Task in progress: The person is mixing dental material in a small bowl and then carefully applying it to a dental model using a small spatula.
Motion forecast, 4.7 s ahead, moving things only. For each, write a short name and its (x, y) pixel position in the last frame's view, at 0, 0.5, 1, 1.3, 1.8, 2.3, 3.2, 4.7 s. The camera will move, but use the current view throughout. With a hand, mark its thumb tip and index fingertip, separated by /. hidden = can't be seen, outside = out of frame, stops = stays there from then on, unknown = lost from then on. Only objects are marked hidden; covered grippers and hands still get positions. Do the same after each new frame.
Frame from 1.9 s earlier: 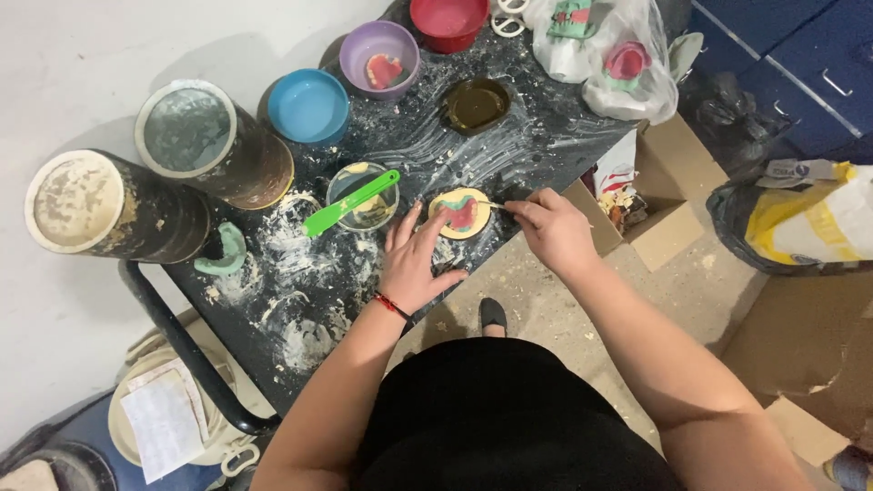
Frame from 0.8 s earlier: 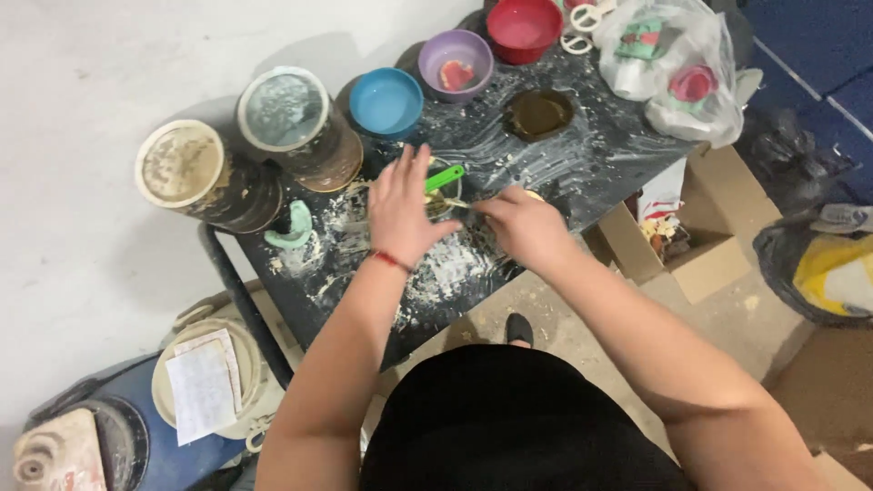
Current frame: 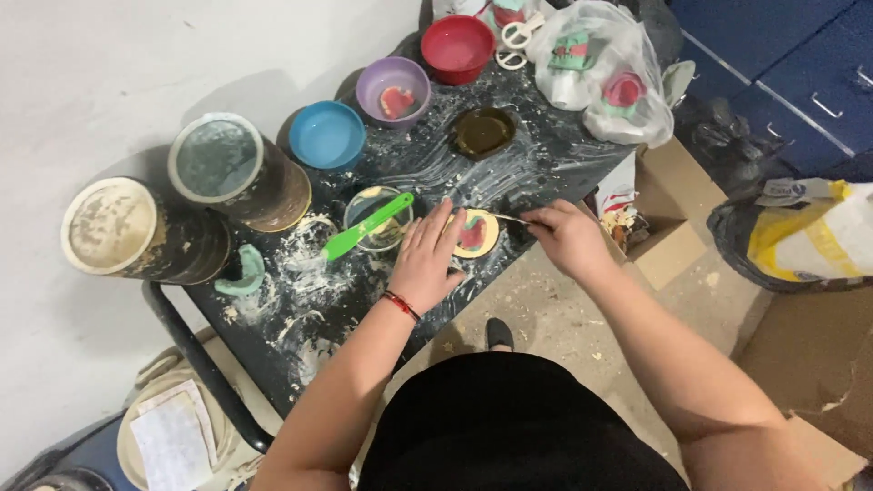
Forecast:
small metal spatula: (518, 220) (516, 231) (524, 251) (515, 263) (441, 233) (464, 216) (501, 189) (524, 253)
left hand: (464, 273)/(468, 212) (464, 265)/(463, 197) (498, 262)/(473, 205) (497, 278)/(471, 214) (414, 255)/(357, 174) (408, 244)/(377, 165) (487, 299)/(448, 229) (488, 270)/(469, 203)
right hand: (528, 232)/(525, 220) (531, 243)/(523, 232) (538, 263)/(530, 251) (528, 275)/(520, 266) (456, 246)/(448, 239) (488, 229)/(482, 218) (511, 196)/(508, 203) (540, 265)/(529, 255)

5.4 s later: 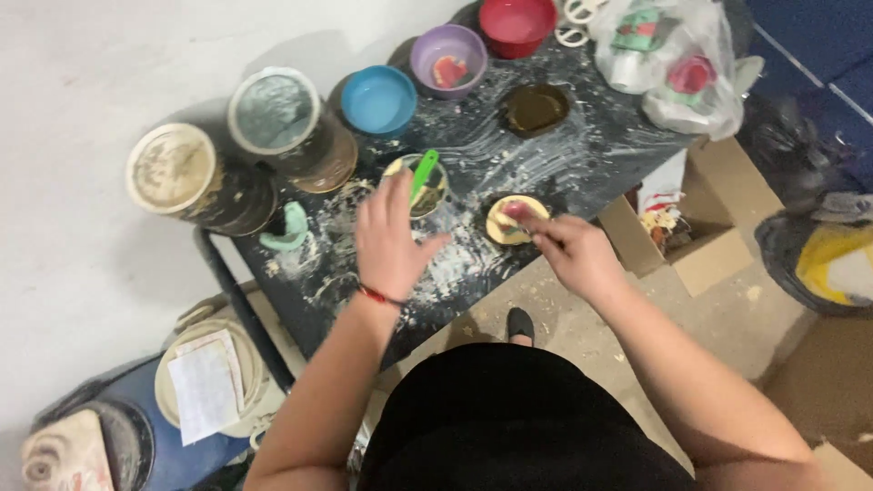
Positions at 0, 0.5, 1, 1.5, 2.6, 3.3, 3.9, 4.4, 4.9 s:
small metal spatula: (527, 230) (465, 201) (546, 251) (558, 239) hidden (516, 172) (557, 223) (573, 223) (566, 212)
green plastic mixing spatula: (423, 173) (428, 168) (409, 195) (409, 195) (423, 174) (418, 184) stops
left hand: (449, 239)/(417, 168) (427, 208)/(413, 133) (493, 273)/(483, 228) (508, 291)/(504, 258) (447, 223)/(404, 145) (468, 236)/(448, 190) (489, 242)/(481, 198) (497, 284)/(492, 270) (492, 282)/(489, 271)
right hand: (532, 239)/(524, 226) (495, 207)/(484, 205) (558, 266)/(553, 258) (571, 244)/(566, 238) (451, 169)/(461, 171) (526, 170)/(523, 171) (565, 223)/(559, 218) (582, 222)/(577, 219) (577, 212)/(571, 209)

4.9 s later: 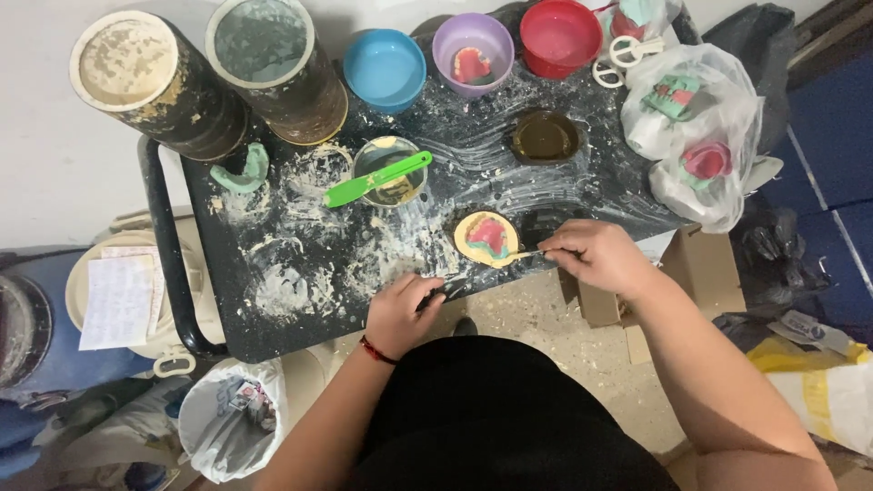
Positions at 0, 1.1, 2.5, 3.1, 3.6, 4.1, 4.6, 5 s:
small metal spatula: (536, 252) (445, 186) (539, 259) (528, 275) (523, 279) (535, 280) (543, 272) (552, 263)
left hand: (441, 295)/(441, 283) (421, 208)/(390, 129) (471, 268)/(489, 204) (478, 289)/(484, 232) (453, 306)/(454, 262) (449, 301)/(451, 259) stops
right hand: (547, 256)/(543, 252) (461, 192)/(458, 189) (546, 275)/(543, 264) (530, 292)/(529, 281) (527, 291)/(525, 280) (538, 290)/(538, 278) (546, 277)/(545, 269) (556, 272)/(557, 263)

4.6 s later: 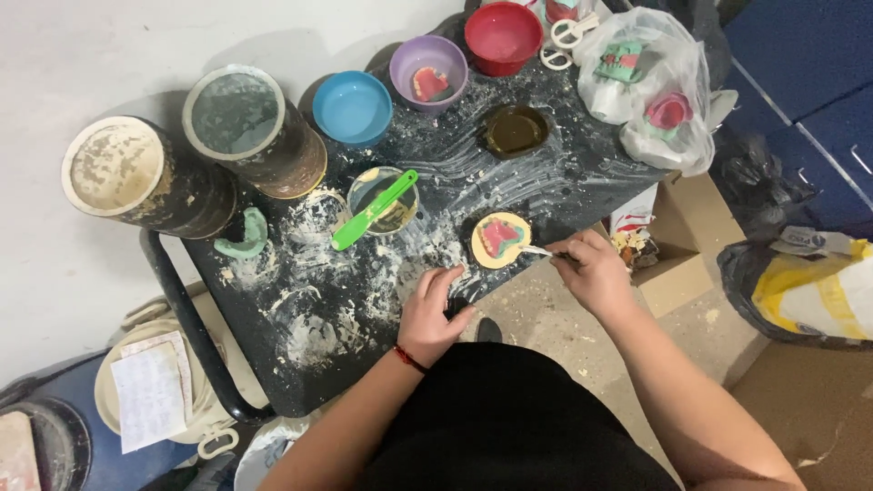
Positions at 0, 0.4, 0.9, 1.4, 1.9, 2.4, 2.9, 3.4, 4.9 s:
small metal spatula: (550, 252) (555, 242) (556, 239) (547, 251) (524, 276) (441, 219) (470, 228) (502, 237) (521, 266)
green plastic mixing spatula: (375, 209) (375, 209) (375, 209) (375, 209) (375, 209) (375, 209) (385, 192) (372, 208) (372, 208)
left hand: (471, 306)/(460, 265) (471, 301)/(461, 264) (471, 303)/(461, 264) (469, 302)/(460, 265) (465, 312)/(455, 272) (397, 251)/(375, 186) (389, 236)/(375, 156) (418, 264)/(420, 219) (456, 320)/(460, 309)
right hand: (554, 257)/(551, 249) (561, 250)/(560, 241) (565, 249)/(562, 242) (556, 264)/(554, 258) (531, 287)/(529, 279) (464, 221)/(454, 217) (429, 210)/(428, 219) (504, 244)/(505, 237) (528, 270)/(523, 267)

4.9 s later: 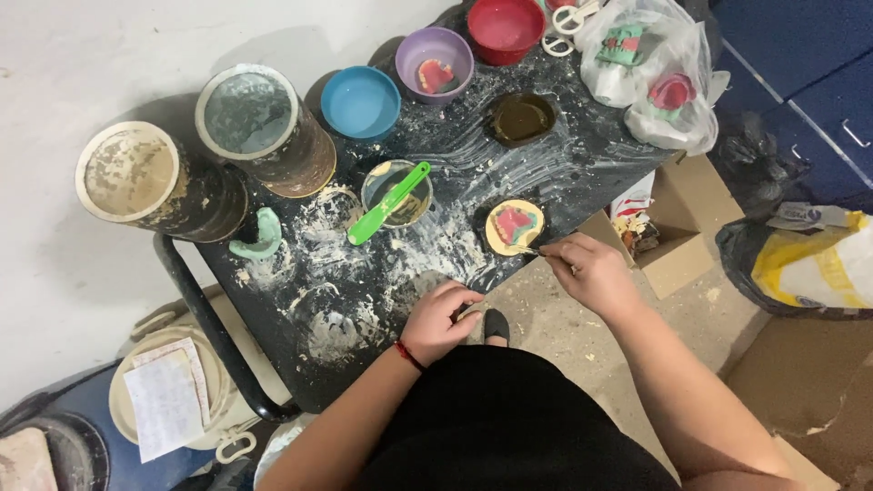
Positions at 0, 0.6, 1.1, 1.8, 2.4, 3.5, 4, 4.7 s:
small metal spatula: (539, 252) (551, 243) (552, 245) (559, 241) (553, 253) hidden (571, 231) (554, 205)
dental model on yellow plaster base: (514, 226) (514, 226) (514, 226) (514, 226) (514, 226) (514, 226) (511, 227) (495, 231)
green plastic mixing spatula: (389, 202) (389, 202) (389, 202) (389, 202) (389, 202) (417, 179) (391, 204) (391, 204)
left hand: (477, 309)/(480, 298) (478, 309)/(480, 298) (477, 309)/(480, 299) (478, 311)/(479, 300) (478, 310)/(481, 301) (431, 219)/(402, 146) (523, 278)/(493, 178) (492, 279)/(461, 213)
right hand: (547, 256)/(542, 253) (559, 248)/(556, 244) (561, 251)/(558, 248) (568, 247)/(565, 241) (557, 268)/(557, 259) (503, 214)/(501, 202) (575, 229)/(562, 243) (553, 212)/(550, 205)

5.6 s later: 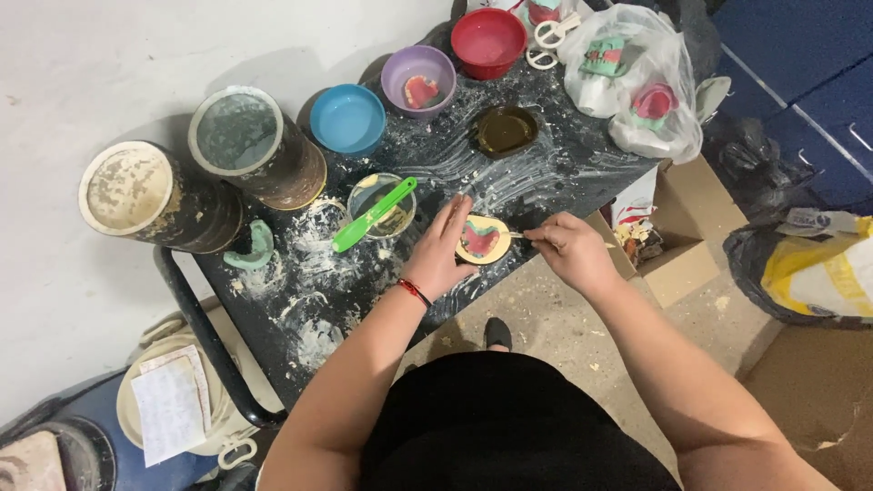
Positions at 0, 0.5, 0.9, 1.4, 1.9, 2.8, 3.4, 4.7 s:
small metal spatula: (527, 235) (529, 233) (532, 210) (506, 211) (475, 213) (534, 230) (526, 221) (517, 265)
left hand: (476, 266)/(470, 197) (477, 268)/(466, 196) (464, 273)/(454, 206) (393, 243)/(363, 164) (409, 257)/(393, 190) (458, 288)/(450, 265) stops
right hand: (535, 242)/(528, 235) (539, 239)/(535, 233) (537, 217)/(531, 209) (429, 205)/(427, 215) (484, 218)/(484, 214) (544, 238)/(538, 231) (538, 224)/(534, 219) (531, 273)/(526, 270)

